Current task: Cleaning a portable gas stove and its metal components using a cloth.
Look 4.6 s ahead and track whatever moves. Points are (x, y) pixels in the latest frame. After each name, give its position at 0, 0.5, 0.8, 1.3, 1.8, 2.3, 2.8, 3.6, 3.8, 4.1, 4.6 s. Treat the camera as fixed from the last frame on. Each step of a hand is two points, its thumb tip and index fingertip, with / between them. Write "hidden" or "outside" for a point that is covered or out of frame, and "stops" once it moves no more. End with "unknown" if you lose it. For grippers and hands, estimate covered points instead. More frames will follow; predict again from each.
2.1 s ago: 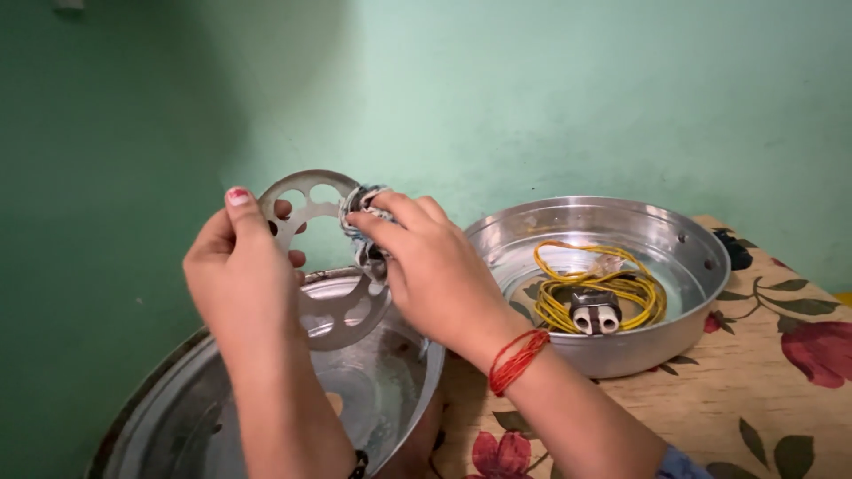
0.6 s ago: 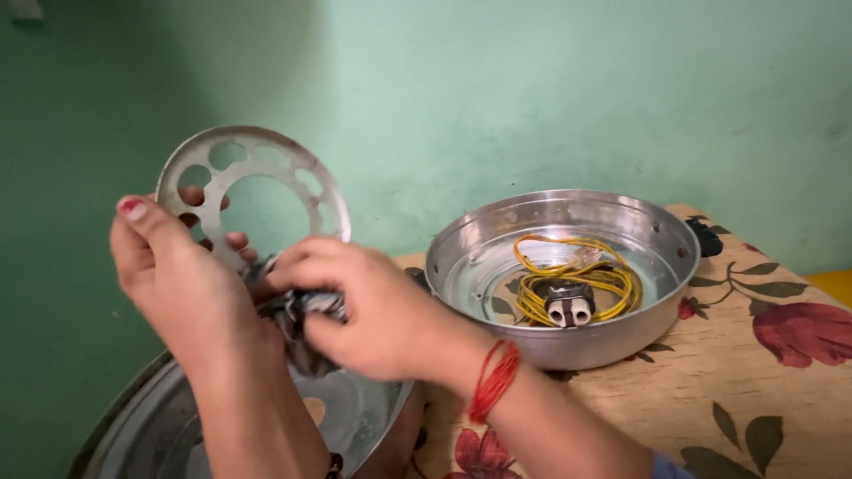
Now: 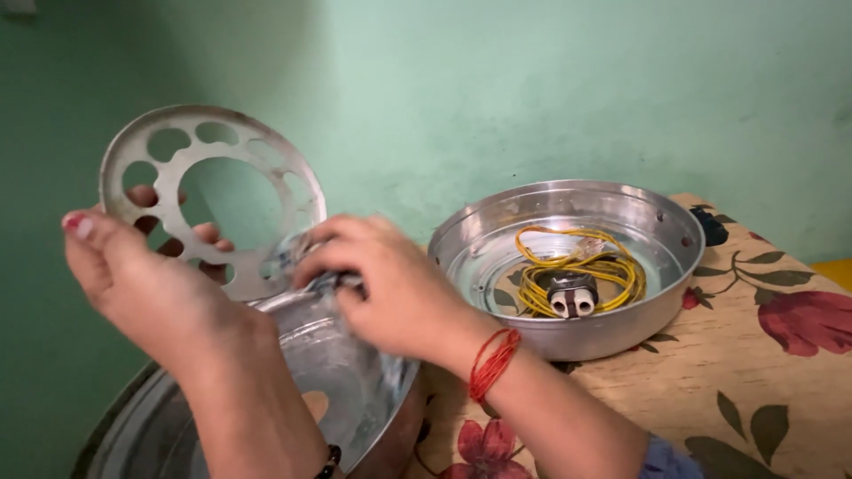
perforated metal ring: (216, 204) (270, 199) (272, 204) (361, 268) (363, 276) (347, 272) (321, 209) (336, 222) (344, 231) (330, 212) (312, 212)
blue and white patterned cloth: (319, 273) (304, 298) (357, 270) (372, 212) (383, 203) (365, 216) (341, 296) (416, 204) (415, 196) (347, 203) (355, 263)
left hand: (62, 216)/(118, 196) (124, 196)/(183, 181) (132, 189)/(197, 179) (293, 186)/(334, 205) (320, 182)/(351, 203) (310, 179)/(333, 198) (196, 197)/(253, 191) (255, 213)/(209, 220) (294, 193)/(257, 193) (285, 157)/(326, 168) (226, 204)/(266, 177)
right hand: (349, 292)/(305, 285) (305, 303)/(248, 263) (388, 278)/(349, 284) (377, 209)/(366, 162) (373, 206)/(382, 167) (351, 229)/(359, 193) (353, 317)/(328, 296) (409, 175)/(408, 145) (397, 192)/(411, 159) (344, 226)/(345, 180) (372, 282)/(361, 270)

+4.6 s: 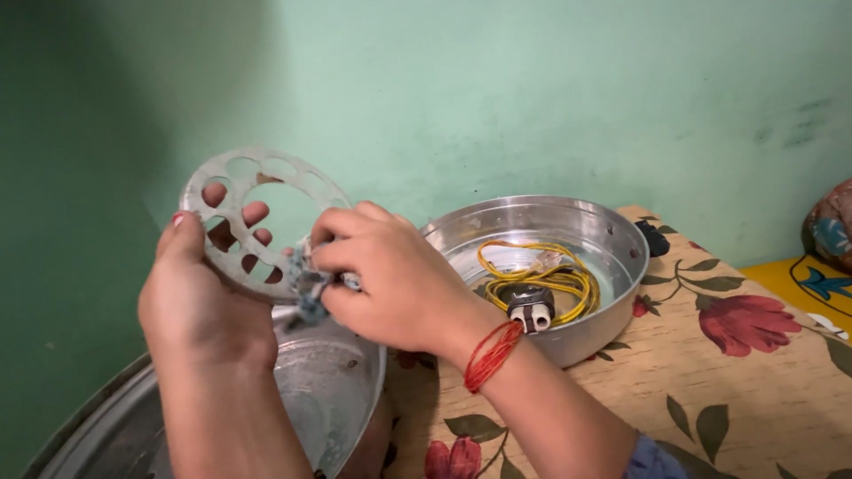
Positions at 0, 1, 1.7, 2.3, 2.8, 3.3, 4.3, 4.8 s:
perforated metal ring: (269, 226) (300, 269) (319, 278) (306, 241) (315, 234) (298, 212) (313, 265) (251, 208)
blue and white patterned cloth: (314, 277) (288, 209) (319, 211) (356, 199) (273, 193) (275, 269) (284, 176) (340, 203)
left hand: (175, 221)/(218, 192) (174, 158)/(296, 180) (252, 185)/(283, 201) (217, 186)/(256, 207) (180, 173)/(265, 181) (193, 208)/(220, 201) (198, 174)/(260, 212) (116, 207)/(190, 210)
right hand: (332, 295)/(320, 283) (314, 260)/(271, 219) (325, 253)/(298, 202) (361, 197)/(374, 178) (322, 253)/(261, 224) (344, 295)/(288, 315) (341, 243)/(255, 175) (347, 218)/(380, 163)

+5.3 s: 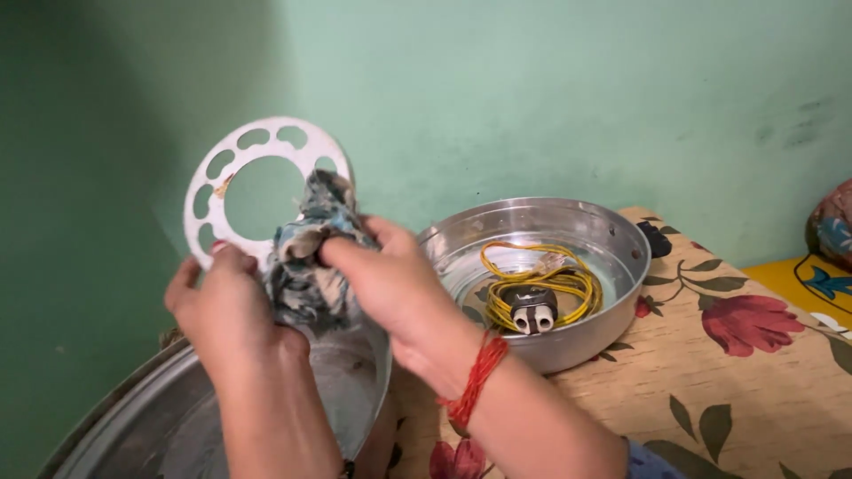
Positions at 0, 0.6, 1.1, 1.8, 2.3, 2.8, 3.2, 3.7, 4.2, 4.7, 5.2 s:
perforated metal ring: (269, 200) (260, 202) (264, 208) (292, 219) (331, 264) (330, 246) (325, 237) (364, 235) (418, 252) (461, 265) (507, 270)
blue and white patterned cloth: (313, 259) (310, 254) (330, 274) (326, 219) (359, 223) (341, 263) (335, 267) (380, 224) (418, 224) (452, 248) (460, 219)
left hand: (209, 237)/(201, 232) (196, 203)/(267, 198) (181, 216)/(262, 208) (211, 210)/(295, 216) (262, 186)/(323, 245) (257, 196)/(303, 263) (245, 196)/(311, 247) (343, 217)/(380, 235) (485, 229)/(466, 227) (486, 255)/(444, 245) (479, 277)/(472, 266)
right hand: (323, 245)/(317, 239) (349, 272)/(320, 228) (354, 274)/(326, 246) (357, 231)/(338, 180) (381, 227)/(354, 176) (370, 247)/(330, 221) (363, 255)/(326, 232) (407, 219)/(391, 206) (445, 216)/(431, 209) (486, 245)/(466, 219) (487, 228)/(472, 202)

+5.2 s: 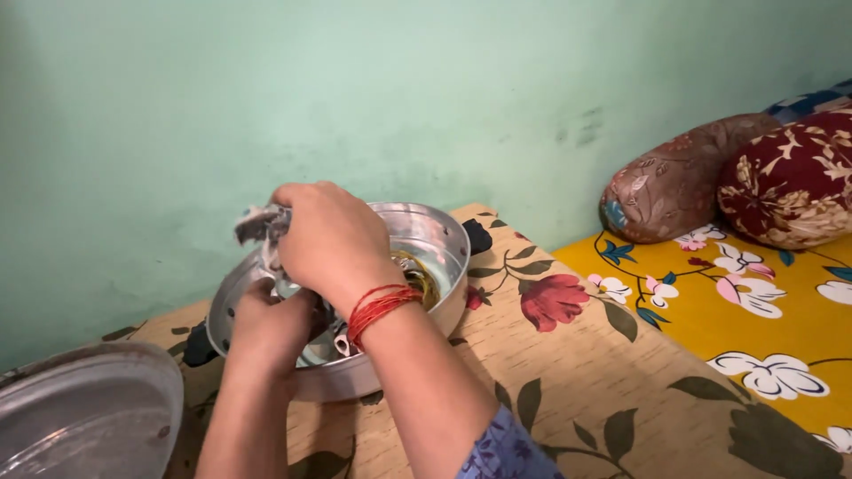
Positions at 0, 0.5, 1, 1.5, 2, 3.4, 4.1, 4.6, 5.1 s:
perforated metal ring: (336, 279) (379, 277) (358, 271) stops
blue and white patterned cloth: (266, 233) (256, 238) (200, 219) (11, 291) outside outside outside outside outside
large round metal stove body: (80, 432) (80, 432) (80, 432) (80, 432) (80, 432) (80, 432) outside outside outside
left hand: (311, 290)/(309, 278) (319, 286)/(311, 274) (242, 256)/(234, 240) (31, 307)/(9, 267) outside outside outside outside outside
right hand: (297, 240)/(280, 213) (285, 230)/(257, 219) (235, 212)/(201, 184) (31, 298)/(27, 294) (27, 419)/outside outside outside outside outside

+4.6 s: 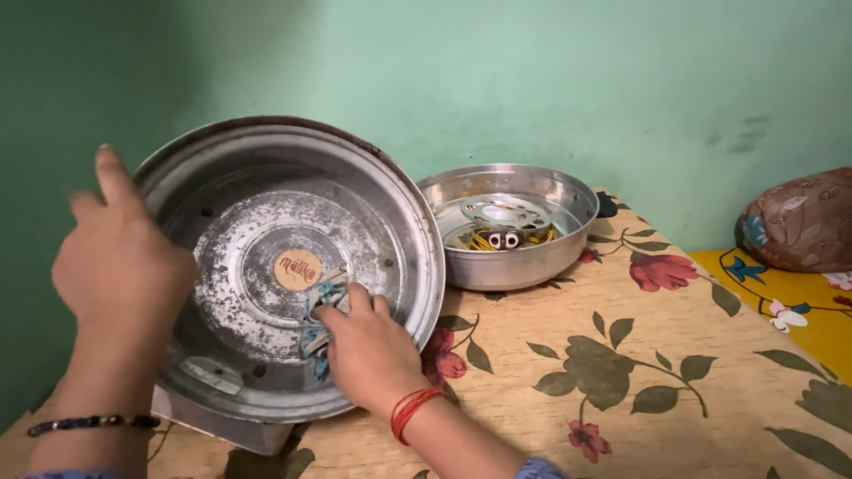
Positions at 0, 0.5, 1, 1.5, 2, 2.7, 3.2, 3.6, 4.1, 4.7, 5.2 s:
blue and white patterned cloth: (324, 319) (319, 317) (272, 223) (292, 193) (195, 215) (209, 193) (204, 198) (189, 212) (194, 252) (205, 333) (214, 345)
left hand: (162, 261)/(100, 158) (142, 241)/(122, 193) (156, 247)/(125, 191) (161, 249)/(121, 183) (158, 236)/(121, 180) (154, 232)/(119, 174) (156, 235)/(114, 173) (155, 222)/(113, 171) (152, 239)/(113, 179) (129, 236)/(122, 181) (134, 237)/(124, 182)
right hand: (337, 346)/(317, 313) (329, 359)/(314, 307) (274, 259)/(296, 191) (297, 182)/(317, 150) (223, 242)/(196, 216) (235, 238)/(209, 205) (237, 225)/(212, 203) (199, 261)/(169, 220) (215, 298)/(189, 250) (254, 331)/(179, 321) (263, 349)/(195, 346)

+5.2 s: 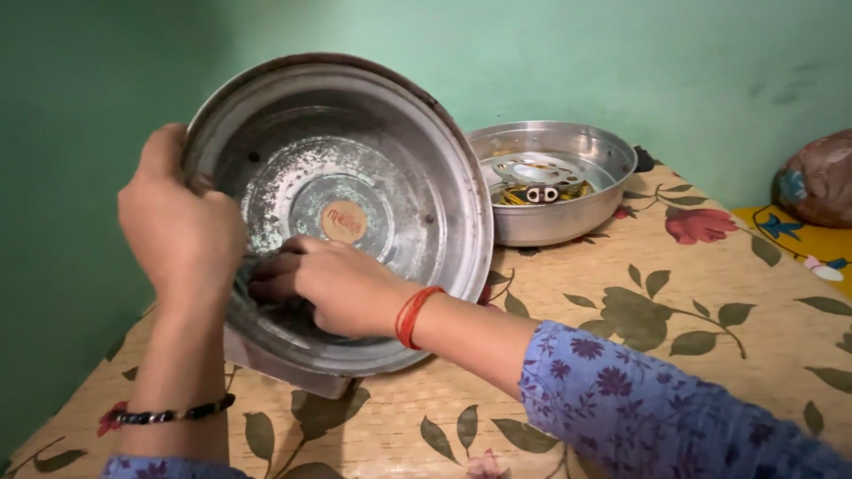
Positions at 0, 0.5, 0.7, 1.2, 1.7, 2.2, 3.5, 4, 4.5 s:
blue and white patterned cloth: (269, 293) (269, 283) (274, 280) (284, 293) (266, 307) (266, 292) (326, 321) (318, 320) (329, 315)
left hand: (189, 183)/(177, 127) (188, 184)/(178, 123) (184, 186)/(173, 123) (187, 183)/(181, 122) (176, 183)/(167, 121) (175, 180)/(160, 120) (183, 180)/(170, 120) (184, 186)/(187, 134) (178, 191)/(182, 129)
right hand: (315, 298)/(251, 293) (312, 297)/(261, 284) (311, 288)/(271, 278) (324, 293)/(273, 287) (274, 310)/(248, 300) (256, 290)/(247, 265) (317, 328)/(300, 306) (328, 322)/(306, 290) (341, 331)/(317, 309)

